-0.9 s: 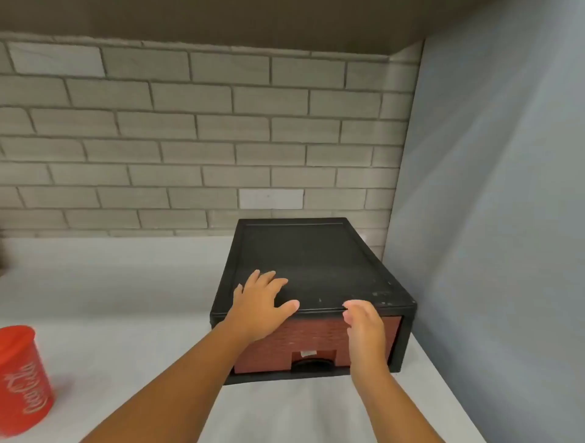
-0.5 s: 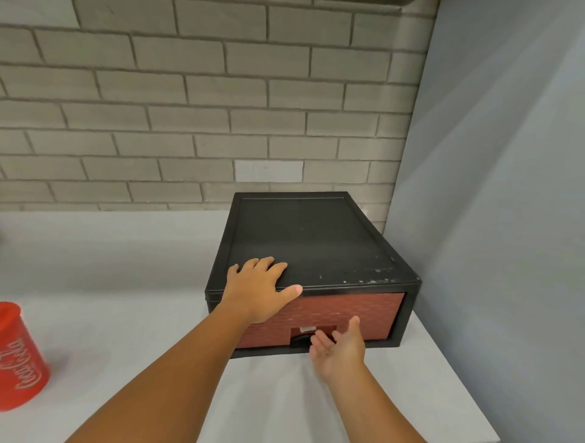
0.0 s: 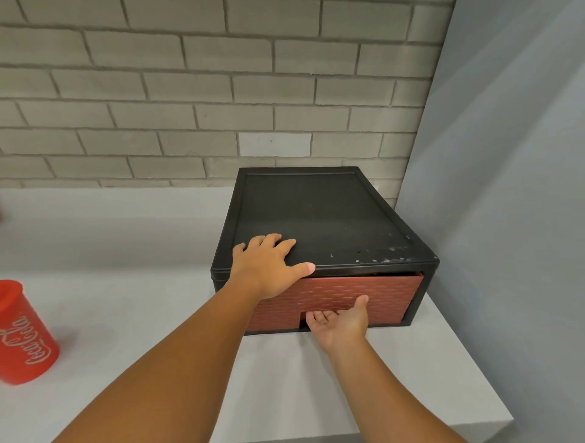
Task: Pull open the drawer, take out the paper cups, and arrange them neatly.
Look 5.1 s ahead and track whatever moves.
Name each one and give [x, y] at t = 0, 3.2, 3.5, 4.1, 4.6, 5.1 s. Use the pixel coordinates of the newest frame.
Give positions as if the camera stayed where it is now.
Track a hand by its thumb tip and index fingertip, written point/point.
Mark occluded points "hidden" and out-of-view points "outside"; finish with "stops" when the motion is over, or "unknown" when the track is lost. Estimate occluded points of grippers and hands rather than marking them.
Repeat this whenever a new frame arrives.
red plastic drawer: [329, 300] outside stops
stack of white paper cups: hidden [295, 355] [295, 355] [294, 357] [292, 354] [298, 340]
stack of white paper cups: hidden [342, 407] [342, 407] [339, 409] [336, 409] [348, 393]

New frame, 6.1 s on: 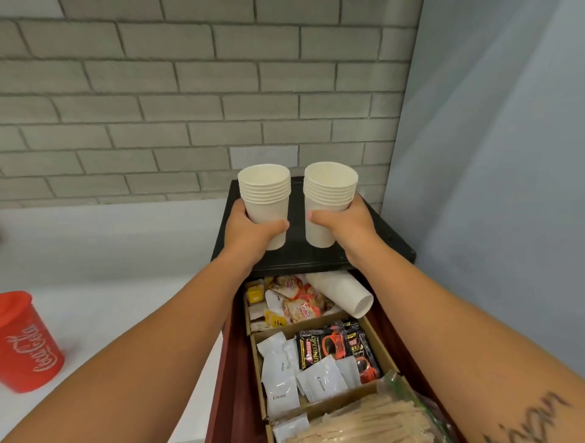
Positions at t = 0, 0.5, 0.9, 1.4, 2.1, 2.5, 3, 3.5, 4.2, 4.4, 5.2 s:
stack of white paper cups: [327, 203] [320, 210] stops
stack of white paper cups: [342, 290] [342, 290] [342, 290] [329, 284] [320, 330] [283, 287] [262, 289] [261, 288] [262, 288] [273, 290] [366, 293]
cardboard tray of sachets: [315, 361] [315, 361] [315, 361] [315, 361] [315, 361] [315, 361] [315, 365] [298, 370] stops
left hand: [287, 220]/[257, 196] [281, 228]/[250, 209] [273, 237]/[240, 209] [291, 281]/[274, 264] [338, 331]/[339, 346] [308, 306]/[285, 274] [284, 304]/[258, 269] [281, 302]/[254, 269] [282, 302]/[256, 269] [293, 310]/[267, 269] [383, 318]/[355, 266]
right hand: [306, 212]/[331, 186] [303, 218]/[327, 200] [304, 234]/[326, 211] [330, 286]/[345, 275] [325, 339]/[321, 333] [359, 330]/[354, 320] [386, 370]/[364, 313] [374, 384]/[357, 348] [373, 382]/[356, 340] [355, 366]/[342, 333] [403, 326]/[401, 292]

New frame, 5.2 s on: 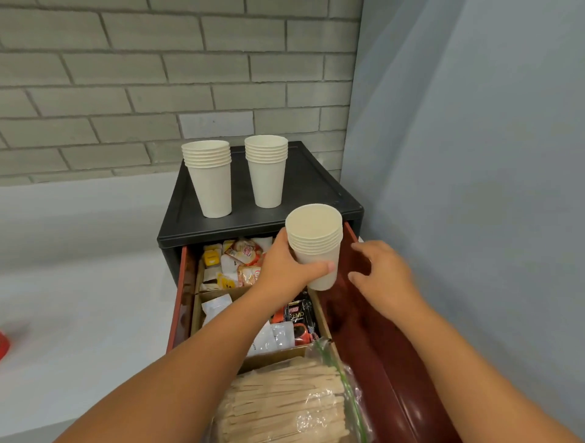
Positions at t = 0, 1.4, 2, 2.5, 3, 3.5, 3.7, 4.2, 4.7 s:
stack of white paper cups: [267, 170] [267, 170] [267, 170] [267, 170] [267, 169] [290, 171] [303, 192] [332, 248] [332, 255]
left hand: [331, 266]/[306, 223] [320, 249]/[299, 231] [313, 239]/[297, 235] [312, 229]/[305, 215] [235, 201]/[229, 181] [279, 187]/[257, 157] [318, 206]/[297, 169] [341, 265]/[328, 228] [343, 275]/[318, 243]
right hand: [350, 272]/[349, 243] [371, 271]/[359, 272] [371, 271]/[361, 276] [365, 250]/[369, 226] [249, 182]/[279, 157] [270, 189]/[289, 153] [289, 218]/[297, 173] [376, 275]/[376, 258] [380, 281]/[367, 283]

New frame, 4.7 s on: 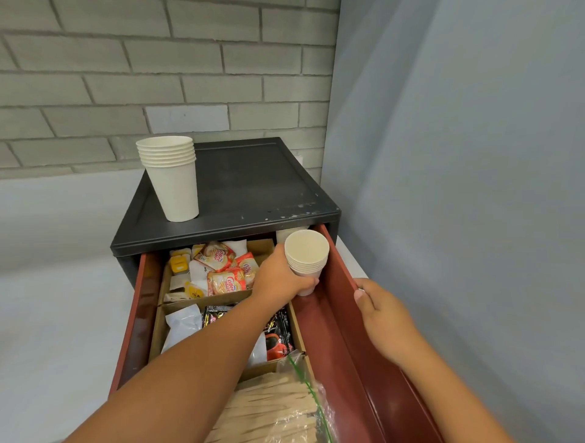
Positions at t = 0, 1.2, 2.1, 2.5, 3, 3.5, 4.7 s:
stack of white paper cups: [172, 178] [176, 179] [282, 205] [366, 234] [331, 281] [320, 291] [317, 289]
left hand: [319, 280]/[293, 247] [184, 187]/[132, 168] [268, 224]/[268, 195] [297, 325]/[296, 287] [347, 314]/[328, 261] [335, 318]/[309, 272] [330, 313]/[307, 280]
right hand: [356, 288]/[341, 291] [266, 208]/[263, 184] [262, 244]/[273, 194] [347, 285]/[346, 226] [316, 327]/[324, 270] [358, 312]/[357, 310] [357, 311]/[356, 319]

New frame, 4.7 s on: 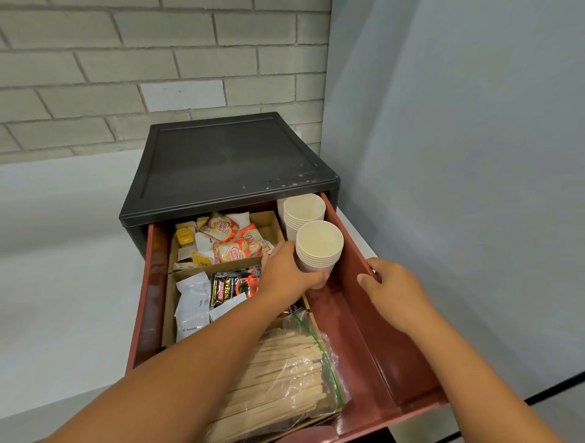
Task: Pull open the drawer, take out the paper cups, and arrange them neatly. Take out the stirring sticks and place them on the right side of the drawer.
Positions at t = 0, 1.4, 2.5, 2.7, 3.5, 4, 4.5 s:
stack of white paper cups: [318, 254] [308, 316] stops
zip bag of wooden stirring sticks: [272, 376] [257, 345] [255, 325] [254, 330] [257, 328] [256, 329] [256, 333]
left hand: [331, 274]/[308, 247] [278, 293]/[261, 292] [206, 275]/[216, 269] [249, 297]/[259, 254] [251, 295]/[243, 293] [257, 275]/[256, 279] [263, 275]/[259, 295]
right hand: [357, 271]/[356, 279] [283, 288]/[292, 291] [299, 257]/[297, 271] [286, 263]/[287, 277] [280, 276]/[278, 279] [282, 268]/[280, 276] [259, 273]/[255, 280]

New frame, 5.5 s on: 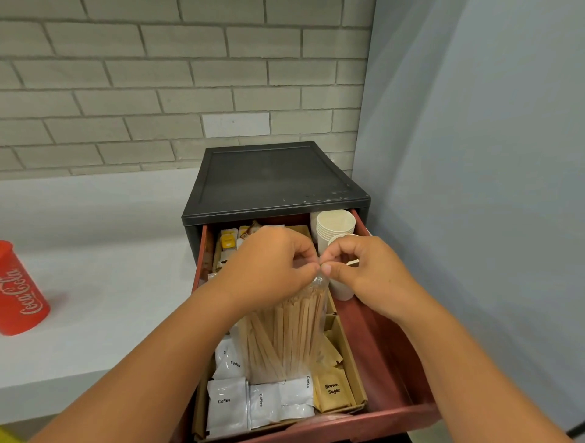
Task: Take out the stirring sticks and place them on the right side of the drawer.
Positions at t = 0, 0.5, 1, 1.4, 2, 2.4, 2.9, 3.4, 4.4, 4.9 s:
zip bag of wooden stirring sticks: [282, 327] [281, 326] [283, 322] [287, 320] [293, 298] [305, 292] [289, 316] [290, 334] [386, 322] [384, 351]
left hand: [323, 262]/[320, 267] [294, 265]/[296, 274] [255, 265]/[256, 273] [238, 265]/[239, 276] [310, 240]/[306, 227] [293, 262]/[298, 272] [301, 268]/[279, 277] [313, 282]/[280, 294] [381, 262]/[383, 276] [370, 282]/[359, 296]
right hand: [315, 262]/[313, 267] [315, 261]/[317, 269] [327, 255]/[327, 261] [334, 255]/[336, 261] [310, 233]/[319, 250] [346, 230]/[343, 243] [349, 273]/[347, 285] [347, 275]/[345, 286] [369, 306]/[368, 307] [417, 353]/[405, 356]

